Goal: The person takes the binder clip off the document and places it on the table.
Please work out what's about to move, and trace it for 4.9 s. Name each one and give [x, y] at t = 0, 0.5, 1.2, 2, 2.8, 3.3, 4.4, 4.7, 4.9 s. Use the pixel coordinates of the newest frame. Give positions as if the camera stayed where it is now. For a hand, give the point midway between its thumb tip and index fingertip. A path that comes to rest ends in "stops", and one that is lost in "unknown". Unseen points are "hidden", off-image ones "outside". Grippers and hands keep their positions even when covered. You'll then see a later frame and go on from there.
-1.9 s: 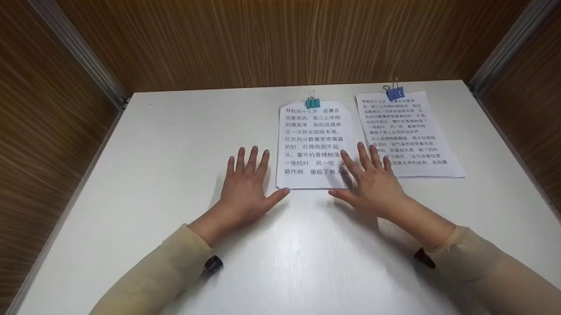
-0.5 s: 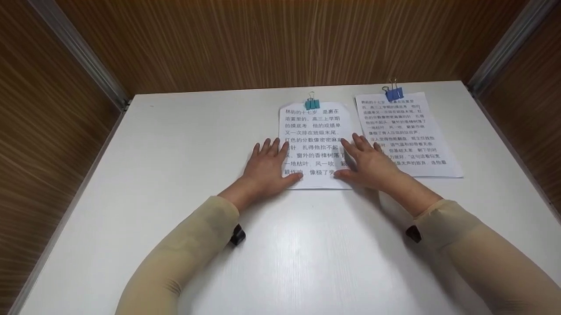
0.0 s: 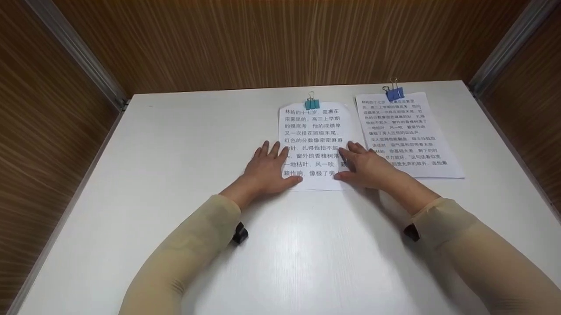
large-print paper stack: [316, 147] [316, 147] [314, 151] [310, 168] [307, 185] [308, 192] stops
teal binder clip: [312, 104] [312, 104] [311, 107] [305, 122] [301, 135] [302, 140] stops
left hand: [298, 160] [298, 160] [298, 166] [293, 186] [290, 207] unknown
right hand: [342, 159] [342, 160] [341, 166] [339, 187] [337, 206] [338, 214] [344, 150] stops

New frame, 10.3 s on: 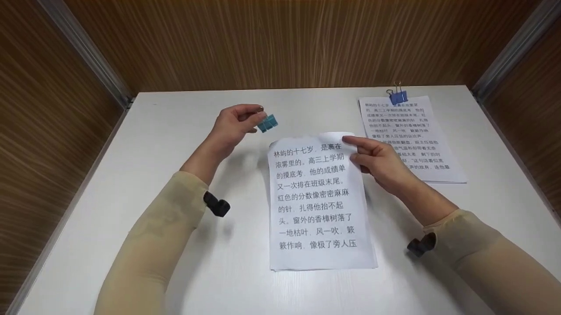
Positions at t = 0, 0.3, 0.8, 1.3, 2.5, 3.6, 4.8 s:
teal binder clip: [267, 123] [234, 131] [194, 148] [182, 160] stops
left hand: [269, 111] [237, 118] [196, 133] [186, 146] [179, 144] [252, 159] [295, 215]
right hand: [350, 146] [351, 145] [354, 144] [354, 144] [353, 146] [351, 155] [356, 218]

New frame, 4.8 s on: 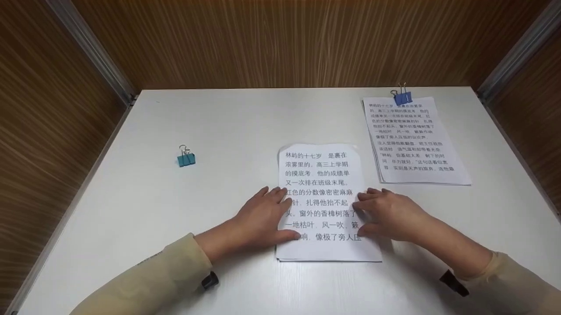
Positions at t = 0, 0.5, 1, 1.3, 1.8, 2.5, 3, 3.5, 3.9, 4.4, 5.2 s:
large-print paper stack: [324, 199] [313, 190] [292, 181] [280, 178] [264, 176] [253, 174] stops
left hand: [300, 215] [291, 206] [272, 197] [260, 194] [244, 191] [234, 189] [231, 188] [231, 188] [263, 164] [338, 159] [394, 183]
right hand: [360, 219] [349, 211] [328, 198] [315, 193] [298, 189] [287, 186] [284, 186] [304, 185] [365, 170] [419, 163] [440, 167]

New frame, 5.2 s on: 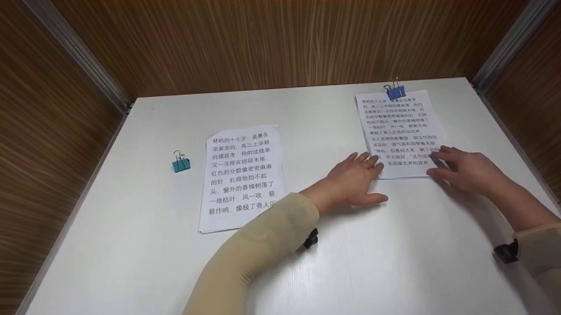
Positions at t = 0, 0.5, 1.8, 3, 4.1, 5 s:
small-print paper stack with blue clip: [405, 132] [404, 132] [360, 151] [335, 171] stops
left hand: [388, 179] [388, 182] [345, 205] [315, 231] stops
right hand: [435, 160] [432, 162] [391, 182] [364, 209] [378, 148] [366, 123]

